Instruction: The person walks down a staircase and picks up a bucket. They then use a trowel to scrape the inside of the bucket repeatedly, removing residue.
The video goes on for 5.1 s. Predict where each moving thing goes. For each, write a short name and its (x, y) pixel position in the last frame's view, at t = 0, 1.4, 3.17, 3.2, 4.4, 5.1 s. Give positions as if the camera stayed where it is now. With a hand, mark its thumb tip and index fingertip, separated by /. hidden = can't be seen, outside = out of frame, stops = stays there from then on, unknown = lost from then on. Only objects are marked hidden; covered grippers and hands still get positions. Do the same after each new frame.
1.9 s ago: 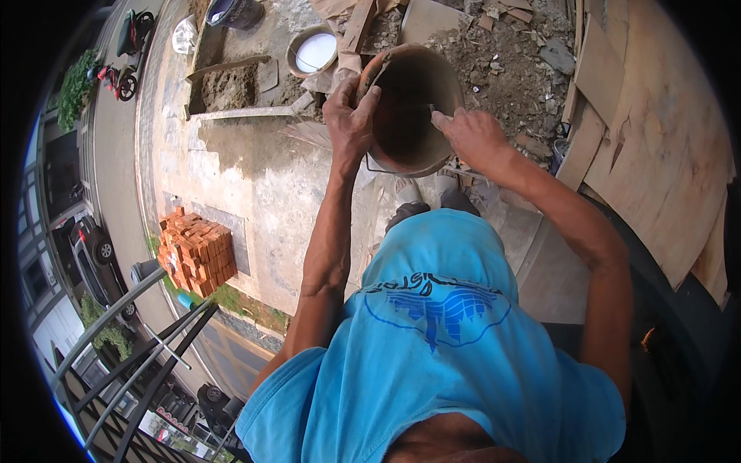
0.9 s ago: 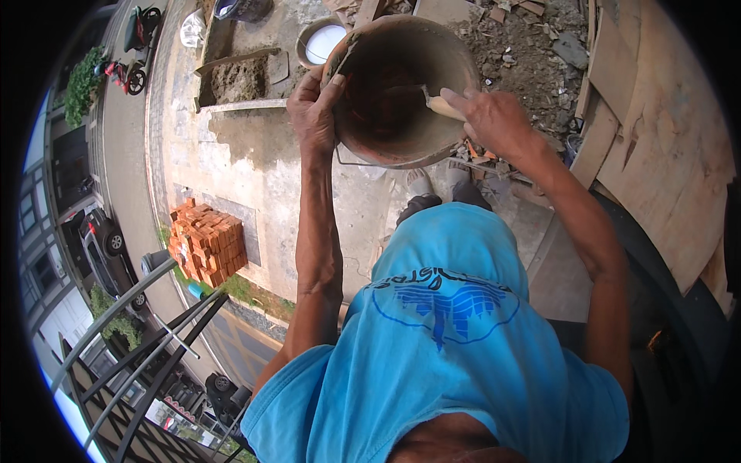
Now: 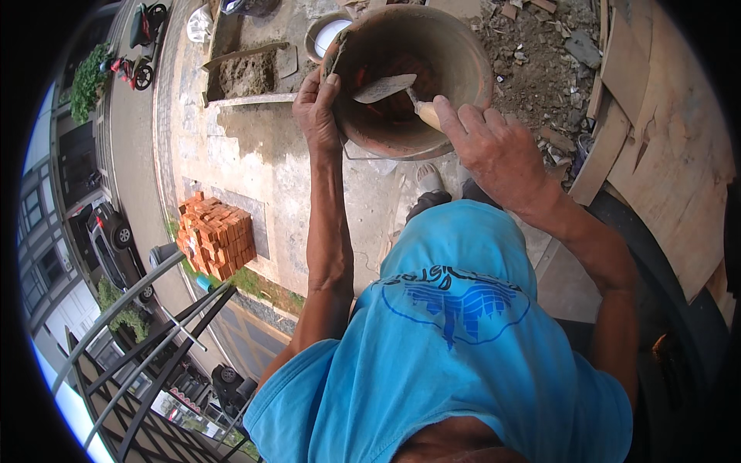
cement-stained orange bucket: (408, 81) (391, 97) (407, 102) (405, 101) (339, 153) (337, 142)
wooden-handled trowel: (412, 97) (395, 124) (424, 100) (422, 112) (384, 176) (379, 114)
left hand: (335, 75)/(331, 58) (330, 91)/(329, 79) (342, 88)/(338, 69) (340, 85)/(336, 66) (308, 149)/(311, 129) (300, 128)/(295, 112)
right hand: (464, 133)/(446, 103) (433, 149)/(417, 125) (470, 121)/(457, 100) (468, 124)/(455, 102) (423, 203)/(406, 170) (425, 144)/(392, 119)

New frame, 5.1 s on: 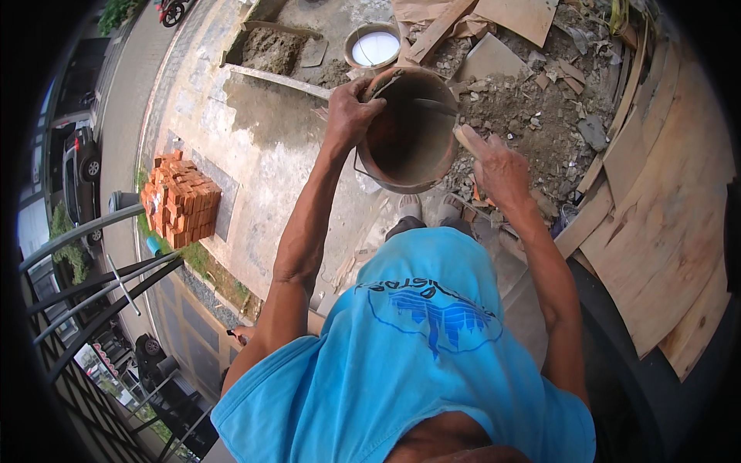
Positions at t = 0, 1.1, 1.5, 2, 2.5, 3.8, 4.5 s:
cement-stained orange bucket: (410, 128) (421, 130) (429, 137) (439, 128) (397, 110) (400, 107) (420, 125)
wooden-handled trowel: (456, 120) (436, 125) (439, 144) (440, 155) (542, 119) (467, 152) (487, 100)
left hand: (384, 100)/(381, 86) (396, 104)/(400, 84) (409, 108)/(415, 87) (421, 100)/(419, 83) (353, 84)/(350, 78) (368, 84)/(363, 69) (379, 95)/(380, 82)
right hand: (483, 160)/(467, 129) (449, 144)/(442, 132) (460, 157)/(455, 153) (470, 178)/(448, 158) (544, 163)/(557, 135) (501, 185)/(486, 154) (513, 148)/(501, 111)

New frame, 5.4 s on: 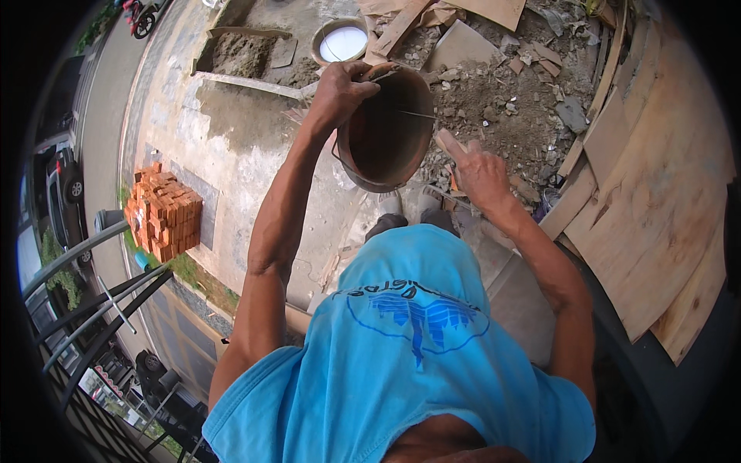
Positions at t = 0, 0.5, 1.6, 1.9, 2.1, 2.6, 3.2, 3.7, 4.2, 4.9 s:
cement-stained orange bucket: (386, 127) (384, 133) (415, 96) (431, 41) (455, 4) outside (457, 71) (451, 90) (424, 74) (401, 102)
wooden-handled trowel: (435, 125) (428, 134) (437, 137) (511, 108) (522, 87) (515, 78) (479, 72) (449, 113) (454, 134) (498, 111)
left hand: (375, 87)/(377, 72) (374, 93)/(376, 80) (396, 71)/(387, 53) (423, 45)/(415, 22) (458, 36)/(455, 8) (455, 25)/outside (426, 54)/(418, 33) (433, 66)/(429, 47) (392, 53)/(381, 39) (353, 88)/(346, 77)
right hand: (467, 162)/(446, 132) (460, 161)/(438, 135) (470, 168)/(450, 132) (544, 167)/(537, 125) (544, 143)/(537, 101) (535, 134)/(533, 98) (497, 106)/(490, 82) (477, 136)/(461, 107) (497, 166)/(473, 140) (490, 137)/(482, 135)

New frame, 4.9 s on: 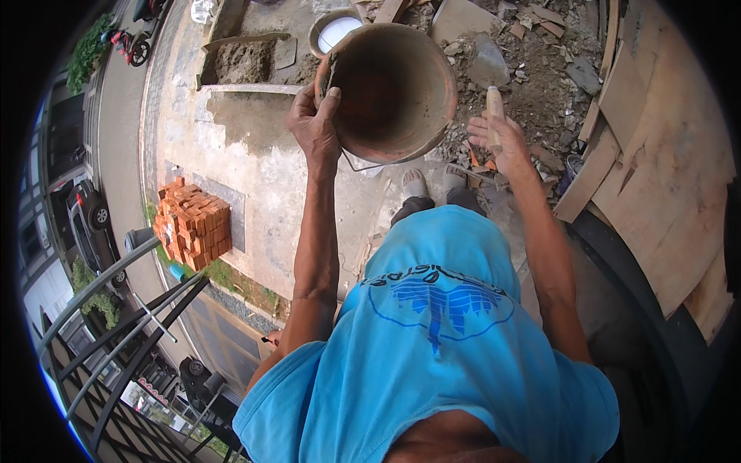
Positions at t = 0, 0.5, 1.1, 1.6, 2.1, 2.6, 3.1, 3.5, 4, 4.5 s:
cement-stained orange bucket: (386, 94) (411, 115) (426, 126) (400, 132) (406, 134) (396, 138) (396, 132) (392, 144) stops
wooden-handled trowel: (492, 84) (479, 45) (459, 31) (452, 132) (426, 126) (417, 134) (417, 137) (412, 138) (415, 142) (411, 158)
left hand: (335, 90)/(327, 80) (345, 124)/(349, 124) (387, 128)/(385, 127) (368, 150)/(372, 148) (376, 155)/(378, 146) (365, 157)/(363, 142) (364, 156)/(363, 145) (372, 173)/(379, 172) (375, 175)/(374, 163) (369, 173)/(359, 144)
right hand: (488, 113)/(482, 112) (475, 91)/(476, 76) (474, 78)/(475, 57) (488, 172)/(474, 134) (454, 149)/(439, 133) (442, 152)/(433, 137) (441, 154)/(433, 144) (436, 153)/(431, 143) (435, 155)/(429, 144) (433, 175)/(419, 154)

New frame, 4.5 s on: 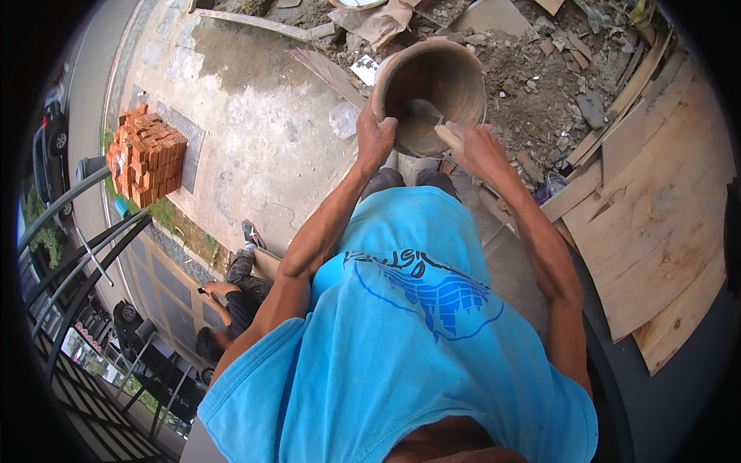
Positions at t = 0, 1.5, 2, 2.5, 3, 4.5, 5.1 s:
cement-stained orange bucket: (430, 97) (425, 98) (422, 91) (392, 88) (412, 93) (406, 91) (404, 89)
wooden-handled trowel: (440, 122) (436, 108) (433, 119) (549, 128) (495, 61) (472, 110) (400, 95)
left hand: (391, 122)/(387, 88) (385, 120)/(374, 83) (383, 114)/(381, 88) (361, 117)/(363, 109) (378, 126)/(381, 116) (370, 108)/(372, 107) (368, 115)/(371, 110)
right hand: (460, 147)/(450, 121) (452, 124)/(450, 117) (466, 142)/(447, 121) (550, 143)/(548, 136) (485, 95)/(485, 93) (510, 154)/(505, 122) (425, 122)/(415, 98)

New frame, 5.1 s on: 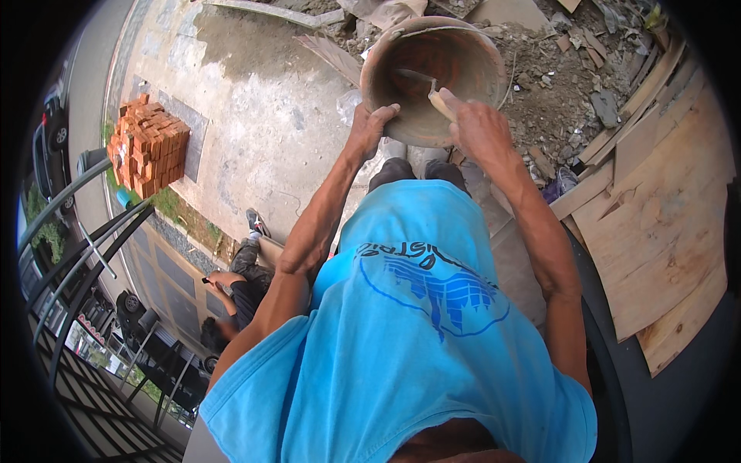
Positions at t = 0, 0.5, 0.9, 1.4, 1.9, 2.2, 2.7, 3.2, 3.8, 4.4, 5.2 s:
cement-stained orange bucket: (433, 82) (426, 87) (422, 83) (420, 74) (427, 75) (427, 84) (421, 85) (415, 93) (389, 92) (402, 82) (406, 92)
wooden-handled trowel: (432, 89) (445, 99) (456, 75) (452, 79) (447, 85) (444, 95) (440, 94) (428, 117) (582, 111) (447, 98) (428, 125)
left hand: (395, 108)/(396, 102) (385, 108)/(388, 102) (382, 102)/(384, 95) (381, 91)/(382, 87) (386, 89)/(386, 80) (385, 95)/(384, 82) (384, 97)/(374, 70) (381, 98)/(367, 80) (352, 104)/(352, 101) (369, 109)/(362, 91) (371, 118)/(361, 92)
right hand: (458, 120)/(448, 94) (469, 119)/(456, 104) (482, 108)/(472, 78) (480, 114)/(467, 85) (476, 120)/(461, 89) (474, 122)/(453, 92) (460, 118)/(447, 97) (461, 141)/(444, 122) (566, 148)/(576, 138) (467, 139)/(461, 103) (450, 154)/(439, 119)

